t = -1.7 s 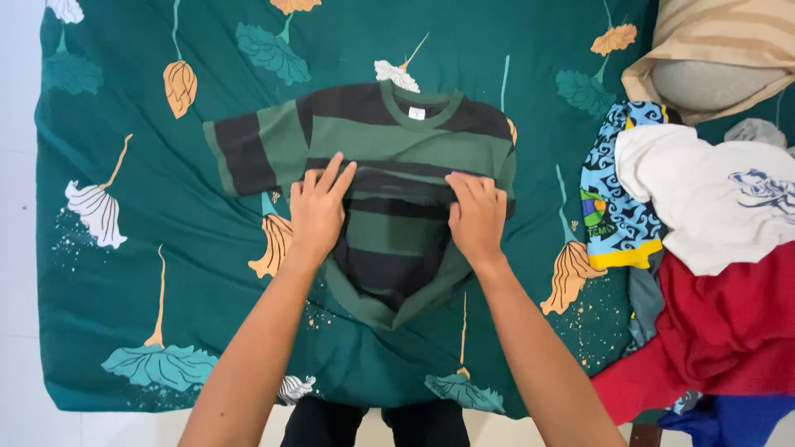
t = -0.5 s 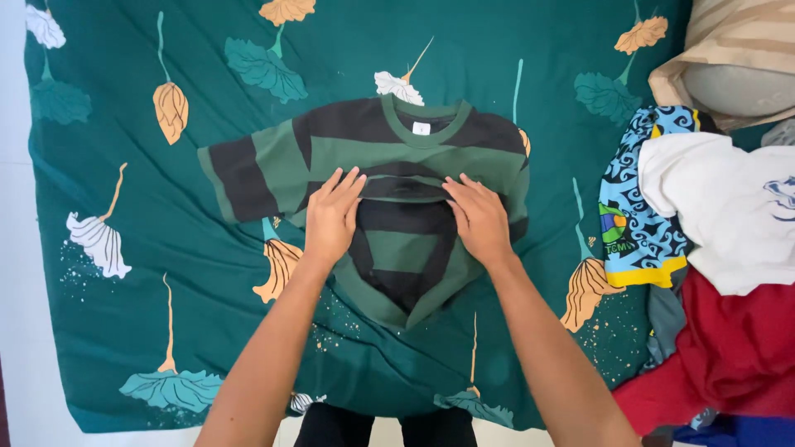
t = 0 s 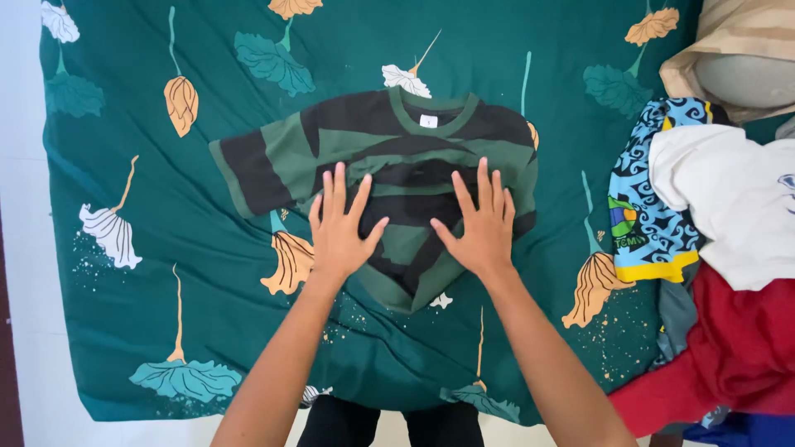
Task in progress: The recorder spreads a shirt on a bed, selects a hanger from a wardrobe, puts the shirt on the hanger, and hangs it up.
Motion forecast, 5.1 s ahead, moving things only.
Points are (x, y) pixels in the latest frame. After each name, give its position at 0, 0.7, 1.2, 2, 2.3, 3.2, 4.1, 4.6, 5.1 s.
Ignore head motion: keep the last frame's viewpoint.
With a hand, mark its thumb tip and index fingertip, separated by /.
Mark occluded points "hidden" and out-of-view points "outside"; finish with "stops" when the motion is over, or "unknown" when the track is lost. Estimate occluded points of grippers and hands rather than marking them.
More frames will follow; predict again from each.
green and black striped T-shirt: (410, 190) (412, 203) (410, 187) (407, 177) (408, 177) (407, 198) (406, 243) (402, 301) (399, 281)
left hand: (384, 221)/(367, 175) (358, 238)/(353, 196) (356, 204)/(368, 174) (357, 202)/(363, 171) (355, 203)/(360, 173) (363, 232)/(358, 202) (374, 319)/(385, 306) (387, 371)/(378, 351) (358, 298)/(348, 259)
right hand: (436, 221)/(456, 171) (456, 236)/(477, 192) (469, 203)/(462, 174) (456, 201)/(456, 168) (454, 201)/(456, 169) (454, 212)/(461, 183) (453, 325)/(455, 312) (456, 362)/(458, 354) (437, 292)/(437, 251)

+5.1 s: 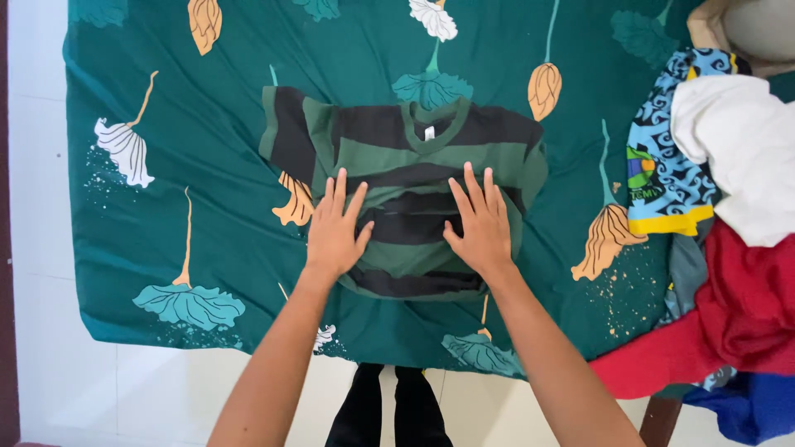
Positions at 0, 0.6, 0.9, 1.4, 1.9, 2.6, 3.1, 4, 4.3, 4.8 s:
green and black striped T-shirt: (412, 202) (409, 182) (407, 180) (407, 178) (409, 174) (407, 179) (403, 204) (394, 194) (388, 196) (395, 217)
left hand: (370, 224)/(363, 182) (369, 210)/(362, 173) (368, 209)/(362, 173) (368, 208)/(360, 172) (370, 208)/(361, 175) (367, 212)/(359, 178) (281, 204)/(272, 180) (263, 178)/(257, 167) (262, 173)/(255, 170) (226, 215)/(211, 206)
right hand: (448, 225)/(453, 180) (446, 202)/(447, 166) (443, 202)/(446, 166) (444, 195)/(445, 168) (444, 191)/(447, 166) (438, 191)/(442, 168) (334, 215)/(338, 177) (269, 183)/(269, 168) (264, 189)/(260, 170) (265, 235)/(258, 210)

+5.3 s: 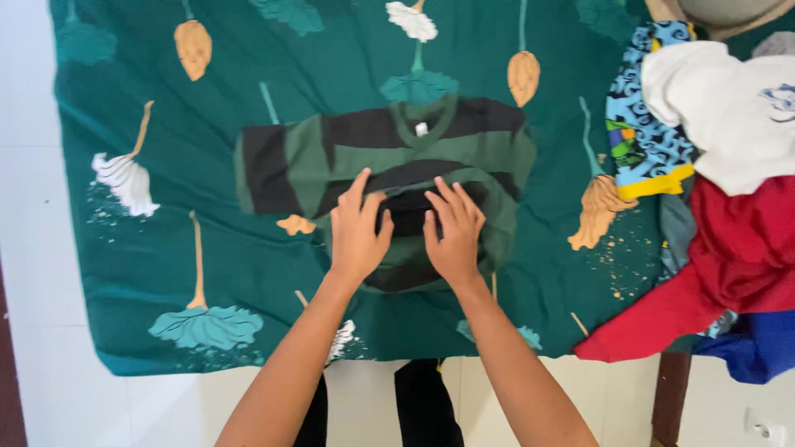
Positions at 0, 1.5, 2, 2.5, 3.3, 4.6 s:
green and black striped T-shirt: (410, 192) (438, 180) (448, 181) (465, 176) (452, 172) (459, 175)
left hand: (386, 216)/(382, 198) (520, 169)/(511, 133) (553, 208)/(561, 182) (575, 200)/(573, 180) (552, 216)/(562, 190) (532, 224)/(536, 196)
right hand: (430, 214)/(430, 193) (540, 158)/(550, 158) (573, 201)/(582, 206) (580, 191)/(598, 169) (599, 188)/(605, 177) (559, 189)/(569, 166)

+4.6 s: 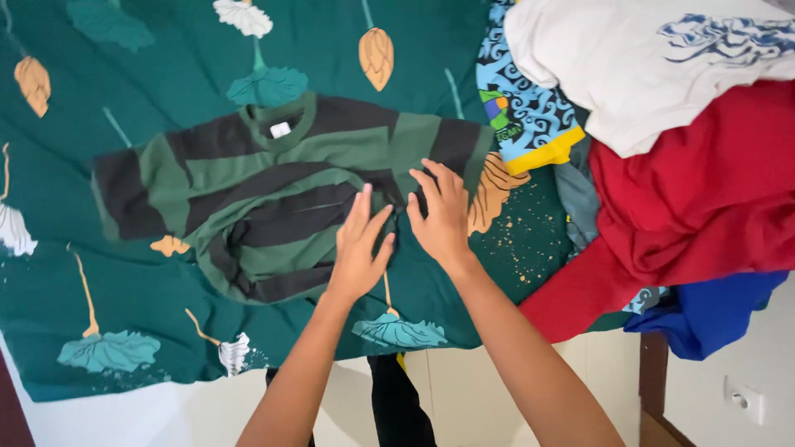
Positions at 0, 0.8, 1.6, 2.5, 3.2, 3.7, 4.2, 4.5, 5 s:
green and black striped T-shirt: (292, 196) (291, 201) (293, 191) (299, 240) stops
left hand: (391, 238)/(389, 207) (317, 286)/(302, 246) (316, 277)/(303, 252) (265, 340)/(265, 317) unknown
right hand: (412, 197)/(414, 171) (332, 263)/(327, 227) (335, 251)/(330, 231) (325, 327)/(312, 308) unknown

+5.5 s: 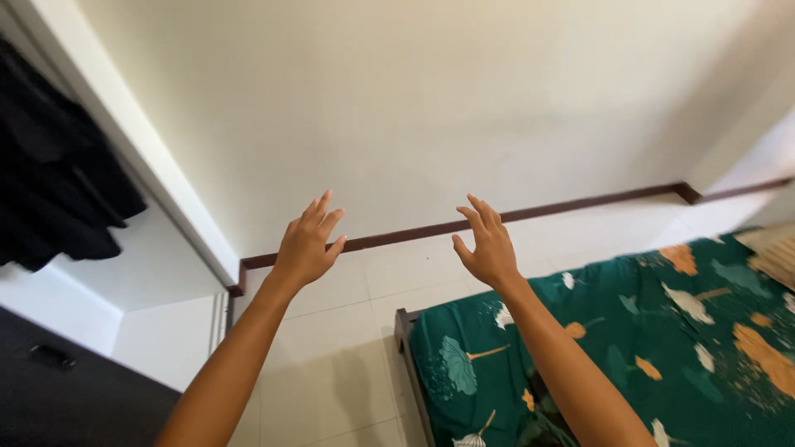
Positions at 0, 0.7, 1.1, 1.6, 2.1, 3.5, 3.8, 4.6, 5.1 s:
left hand: (343, 238)/(340, 212) (221, 208)/(210, 178) (127, 195)/(107, 163) (15, 193)/outside outside outside outside outside outside
right hand: (455, 239)/(459, 209) (348, 189)/(344, 156) (262, 170)/(250, 133) (175, 153)/(155, 113) (140, 134)/(109, 97) outside outside outside outside

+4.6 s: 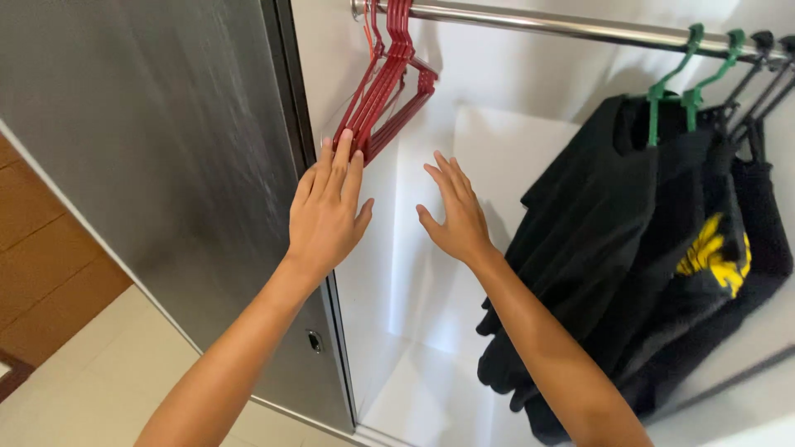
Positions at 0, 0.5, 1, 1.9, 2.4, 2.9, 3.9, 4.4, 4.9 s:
red plastic hanger: (397, 93) (397, 93) (425, 83) (417, 84) (408, 78) (418, 85) (380, 190) (251, 340) outside
left hand: (367, 199)/(356, 152) (368, 164)/(366, 117) (381, 170)/(383, 128) (381, 161)/(380, 123) (374, 156)/(371, 113) (378, 163)/(376, 127) (313, 297)/(299, 257) outside outside
right hand: (421, 210)/(427, 166) (393, 163)/(406, 106) (385, 153)/(385, 104) (390, 148)/(382, 107) (381, 145)/(375, 103) (386, 145)/(391, 87) (343, 259)/(322, 203) (229, 407)/(151, 393) outside

